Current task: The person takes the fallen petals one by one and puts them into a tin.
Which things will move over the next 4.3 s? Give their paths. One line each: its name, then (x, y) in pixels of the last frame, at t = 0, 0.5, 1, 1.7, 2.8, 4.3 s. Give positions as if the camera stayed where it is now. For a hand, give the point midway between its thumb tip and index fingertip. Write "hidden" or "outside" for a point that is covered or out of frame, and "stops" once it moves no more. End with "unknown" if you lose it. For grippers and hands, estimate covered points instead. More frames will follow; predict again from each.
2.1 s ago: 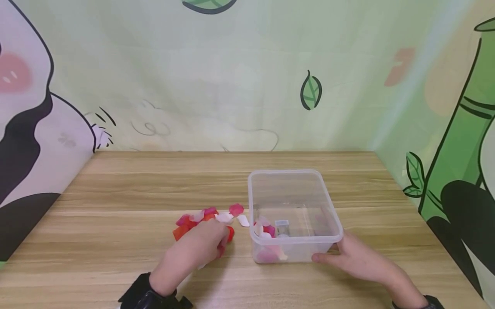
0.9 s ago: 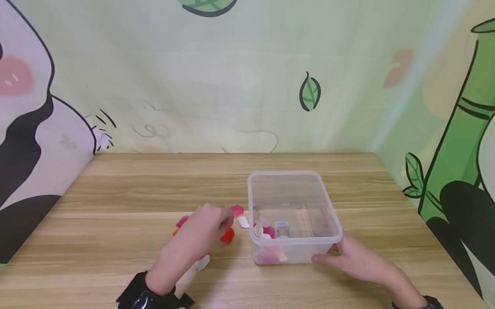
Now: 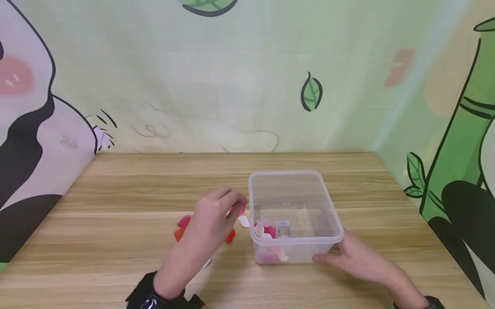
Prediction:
pink petal: (242, 209) (259, 209) (264, 218) hidden hidden hidden
white petal: (206, 264) (206, 264) (206, 264) (206, 264) hidden (214, 249)
left hand: (242, 203) (256, 206) (264, 213) (239, 210) (210, 253) (214, 242)

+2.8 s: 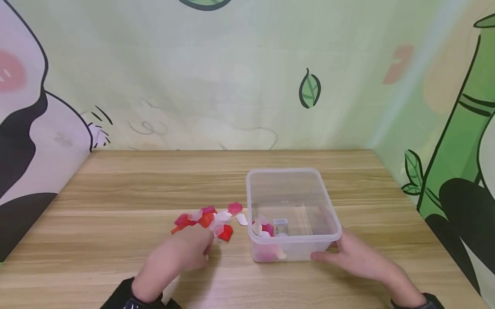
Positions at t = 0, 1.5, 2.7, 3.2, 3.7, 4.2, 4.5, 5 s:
white petal: hidden (212, 248) (251, 203) (265, 204) (261, 232) stops
left hand: (208, 252) (212, 241) (245, 203) (258, 207) (245, 206) (232, 208) (224, 215) (210, 234)

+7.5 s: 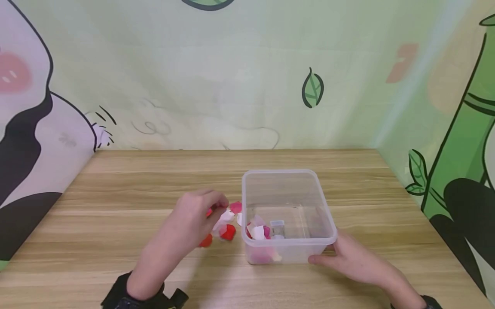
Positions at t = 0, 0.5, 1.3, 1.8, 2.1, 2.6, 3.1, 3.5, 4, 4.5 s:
orange petal: (231, 208) (250, 204) (264, 215) (258, 214) (270, 220) stops
left hand: (225, 206) (247, 206) (261, 213) (262, 210) (251, 202) (229, 198) (213, 209) (200, 223) (201, 230) (203, 230)

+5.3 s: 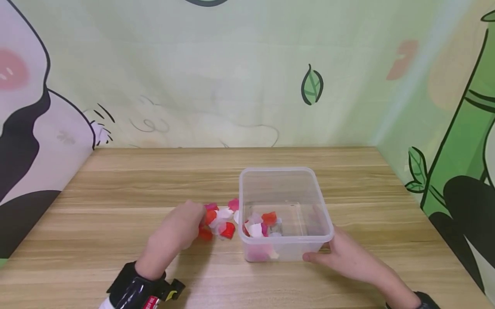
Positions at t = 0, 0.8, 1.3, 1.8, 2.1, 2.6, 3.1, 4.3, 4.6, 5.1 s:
deep pink petal: hidden (214, 205) (230, 201) (248, 202) (259, 213) (257, 213) (269, 234) stops
left hand: (201, 222) (216, 203) (228, 197) (243, 202) (252, 211) (257, 213) (243, 200) (221, 223) (220, 224) (220, 217)

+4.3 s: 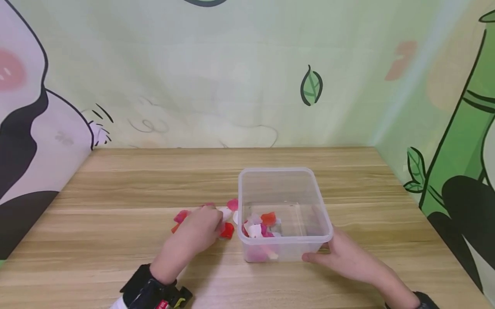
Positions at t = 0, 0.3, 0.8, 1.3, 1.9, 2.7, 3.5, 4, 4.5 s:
pale lilac petal: hidden hidden (221, 222) (223, 216) (232, 204) (249, 212) (248, 226) hidden hidden
left hand: (220, 224) (219, 224) (219, 218) (221, 211) (229, 199) (246, 207) (239, 199) (215, 213) (206, 227)

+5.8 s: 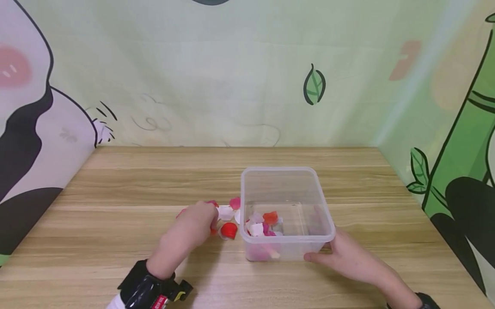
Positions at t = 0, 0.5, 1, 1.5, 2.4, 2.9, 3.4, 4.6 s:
red-orange petal: (213, 231) (222, 212) (235, 203) (254, 209) hidden hidden hidden hidden
left hand: (210, 222) (219, 208) (232, 199) (248, 207) (249, 204) (232, 202) (231, 223) (228, 225)

